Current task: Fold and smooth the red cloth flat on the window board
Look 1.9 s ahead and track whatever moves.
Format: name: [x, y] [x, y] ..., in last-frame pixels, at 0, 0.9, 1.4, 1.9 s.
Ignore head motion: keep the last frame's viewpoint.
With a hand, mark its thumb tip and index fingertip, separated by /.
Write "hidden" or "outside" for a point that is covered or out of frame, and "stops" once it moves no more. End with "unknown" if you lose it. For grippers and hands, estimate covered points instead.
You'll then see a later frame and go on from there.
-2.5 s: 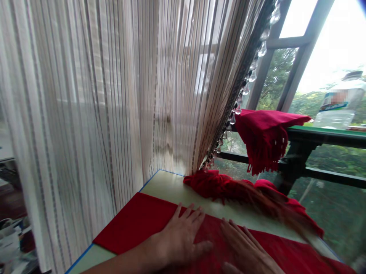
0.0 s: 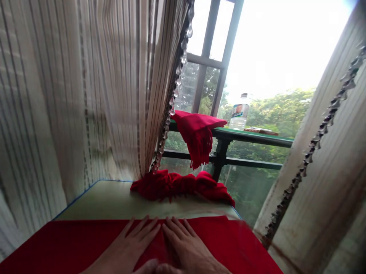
right hand: outside/[161, 225] [161, 267]/[167, 221] [161, 267]/[165, 225] [158, 269]/[160, 229]

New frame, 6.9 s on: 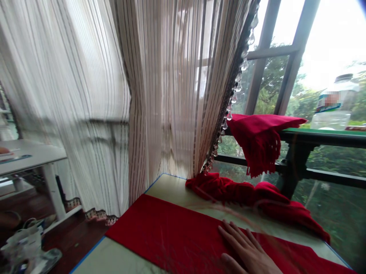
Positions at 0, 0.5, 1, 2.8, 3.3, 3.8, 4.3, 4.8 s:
long folded red cloth: [205, 244] [205, 244] [204, 243] [207, 246] [210, 246] [212, 247] [209, 245] [212, 250]

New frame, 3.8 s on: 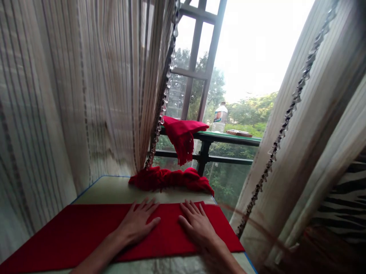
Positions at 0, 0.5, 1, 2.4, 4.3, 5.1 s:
left hand: [160, 219]/[159, 204] [90, 212]/[97, 199] [135, 217]/[139, 202] [157, 221]/[160, 205] [155, 221]/[156, 206] [159, 225]/[159, 208]
right hand: [179, 217]/[180, 204] [179, 217]/[180, 204] [179, 220]/[181, 206] [163, 217]/[164, 206] unknown

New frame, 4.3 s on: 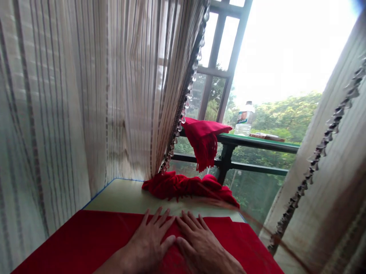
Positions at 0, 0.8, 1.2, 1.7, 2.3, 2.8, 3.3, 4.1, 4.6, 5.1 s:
long folded red cloth: [163, 244] [171, 246] [160, 247] [156, 245] [158, 249] [166, 245] [161, 242] [161, 245] [160, 244] [159, 241]
left hand: [175, 238]/[175, 218] [183, 245]/[179, 222] [122, 235]/[125, 216] [130, 225]/[134, 209] [79, 218]/[86, 205] [183, 244]/[182, 220] [170, 241]/[169, 217] [169, 242]/[168, 216] [168, 240]/[168, 216] [167, 239]/[168, 214]

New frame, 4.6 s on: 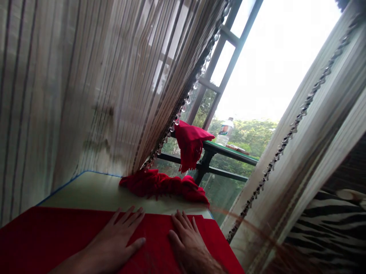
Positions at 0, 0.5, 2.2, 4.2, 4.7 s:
long folded red cloth: [134, 244] [134, 240] [139, 237] [133, 245] [134, 249]
left hand: [144, 239]/[146, 214] [143, 238]/[145, 213] [141, 237]/[145, 213] [96, 249]/[104, 222] [113, 236]/[113, 216]
right hand: [168, 232]/[171, 215] [186, 231]/[188, 214] [182, 226]/[183, 211] [161, 237]/[160, 218] [164, 234]/[163, 216]

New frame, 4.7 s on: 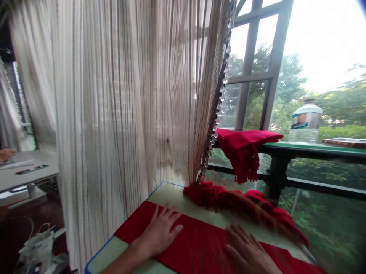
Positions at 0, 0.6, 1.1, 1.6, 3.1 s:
long folded red cloth: [199, 247] [205, 252] [209, 248] [213, 249] [202, 254]
left hand: [181, 227]/[181, 213] [189, 254]/[188, 226] [229, 233]/[226, 219] [225, 264]/[225, 233] [227, 265]/[218, 229]
right hand: [227, 247]/[226, 229] [230, 244]/[230, 228] [233, 240]/[231, 226] [231, 237]/[231, 222] [228, 256]/[228, 225]

